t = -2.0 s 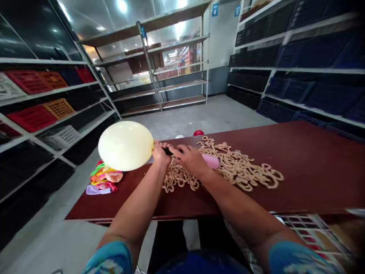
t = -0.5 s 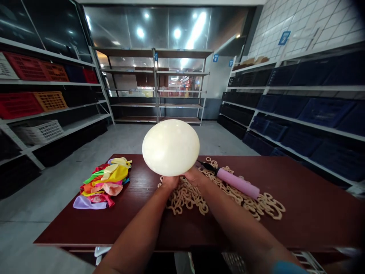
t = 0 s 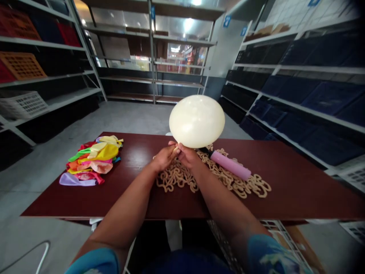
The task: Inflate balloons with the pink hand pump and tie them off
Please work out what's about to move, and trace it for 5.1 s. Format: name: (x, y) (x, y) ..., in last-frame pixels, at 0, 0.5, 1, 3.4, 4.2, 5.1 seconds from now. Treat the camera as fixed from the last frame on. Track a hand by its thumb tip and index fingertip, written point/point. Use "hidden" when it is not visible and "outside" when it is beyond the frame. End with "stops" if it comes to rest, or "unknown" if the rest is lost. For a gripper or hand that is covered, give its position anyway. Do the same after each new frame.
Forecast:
pale yellow balloon: (197, 122) (177, 116) (147, 123) (181, 127) (162, 119) (176, 126)
left hand: (180, 152)/(179, 155) (166, 141)/(164, 146) (146, 137)/(145, 142) (170, 144)/(168, 149) (171, 144)/(167, 147) (165, 143)/(166, 150)
right hand: (179, 145)/(175, 146) (170, 151)/(169, 147) (160, 162)/(154, 161) (155, 129)/(153, 124) (171, 144)/(164, 147) (170, 150)/(168, 149)

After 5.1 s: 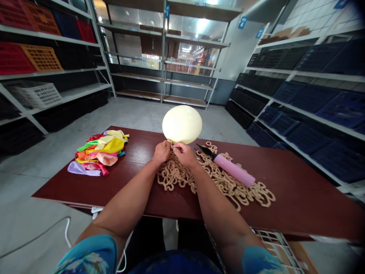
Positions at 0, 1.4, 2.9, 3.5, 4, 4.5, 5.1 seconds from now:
pale yellow balloon: (182, 125) (174, 126) (171, 126) (168, 130) (176, 126) (183, 121) (179, 133)
left hand: (169, 142)/(170, 148) (176, 145)/(177, 149) (181, 147)/(177, 153) (184, 153)/(179, 158) (174, 145)/(172, 147) (179, 136)/(174, 141) (138, 132)/(134, 132)
right hand: (174, 148)/(173, 148) (178, 145)/(178, 146) (183, 142)/(183, 144) (184, 144)/(182, 145) (179, 144)/(179, 145) (178, 145)/(179, 145) (177, 147)/(178, 146)

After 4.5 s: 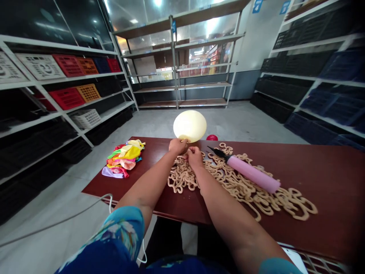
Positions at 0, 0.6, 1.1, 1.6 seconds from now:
pale yellow balloon: (190, 126) (187, 138) hidden hidden
left hand: (187, 140)/(184, 145) (151, 140)/(148, 140) (145, 144)/(142, 145) (142, 128)/(142, 128)

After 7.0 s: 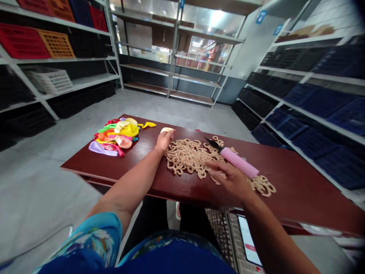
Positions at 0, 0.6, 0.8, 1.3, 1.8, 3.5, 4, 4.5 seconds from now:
pink hand pump: (236, 160) (221, 144) (203, 139) (198, 142) (196, 143) (208, 137) (204, 135) (194, 129)
pale yellow balloon: (167, 130) (166, 126) (159, 127) (161, 127) (166, 128) (176, 108) (162, 98) (146, 87)
left hand: (172, 130)/(175, 129) (170, 124)/(169, 121) (163, 125)/(162, 121) (166, 125)/(165, 122) (174, 128)/(172, 124) (185, 106)/(188, 116) unknown
right hand: (212, 173)/(206, 166) (224, 154)/(226, 142) (209, 148)/(208, 136) (203, 150)/(203, 140) (199, 151)/(200, 140) (202, 146)/(209, 140) (202, 146)/(207, 138) (192, 141)/(197, 133)

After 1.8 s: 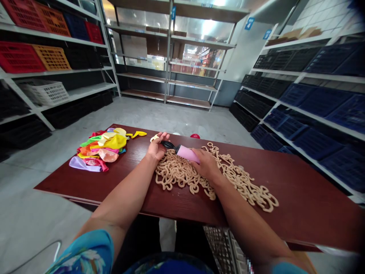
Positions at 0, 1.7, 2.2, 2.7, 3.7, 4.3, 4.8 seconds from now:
pink hand pump: (186, 153) (198, 147) (193, 145) (181, 140) (184, 143) (185, 143) (180, 146)
pale yellow balloon: (155, 138) (160, 117) (143, 108) (124, 97) (130, 102) (89, 65) (131, 100)
left hand: (164, 137)/(161, 133) (171, 114)/(174, 125) unknown
right hand: (191, 161)/(192, 149) (195, 156)/(202, 148) (194, 155)/(199, 146) (183, 151)/(188, 142) (184, 152)/(189, 147) (185, 153)/(189, 145) (181, 155)/(186, 148)

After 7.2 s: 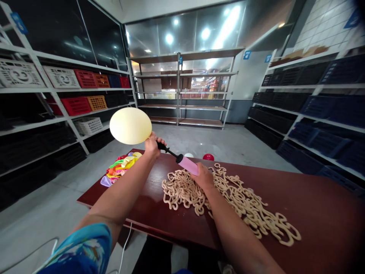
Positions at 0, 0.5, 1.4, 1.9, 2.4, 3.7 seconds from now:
pale yellow balloon: (131, 126) (142, 132) (135, 129) (133, 123) (135, 131) (139, 133)
left hand: (154, 130)/(155, 139) (164, 136)/(165, 145) (159, 133)/(160, 141) (158, 130)/(159, 138) (160, 135)/(161, 143) (164, 139)/(164, 146)

